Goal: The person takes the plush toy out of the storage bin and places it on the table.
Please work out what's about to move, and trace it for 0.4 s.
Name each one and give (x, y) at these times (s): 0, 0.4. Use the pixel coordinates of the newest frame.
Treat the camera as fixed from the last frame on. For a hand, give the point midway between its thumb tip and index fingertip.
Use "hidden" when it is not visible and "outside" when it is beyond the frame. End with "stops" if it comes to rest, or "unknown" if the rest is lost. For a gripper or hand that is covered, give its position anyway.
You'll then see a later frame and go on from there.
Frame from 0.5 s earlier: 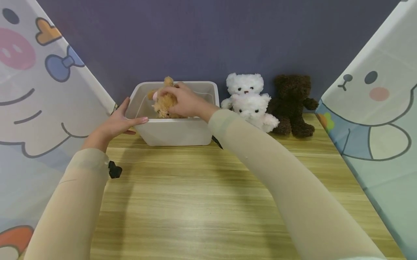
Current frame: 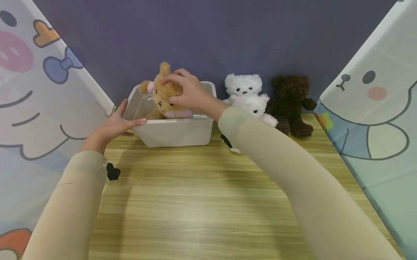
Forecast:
tan teddy bear in pink shirt: (169, 100) (175, 95)
right hand: (163, 89) (173, 78)

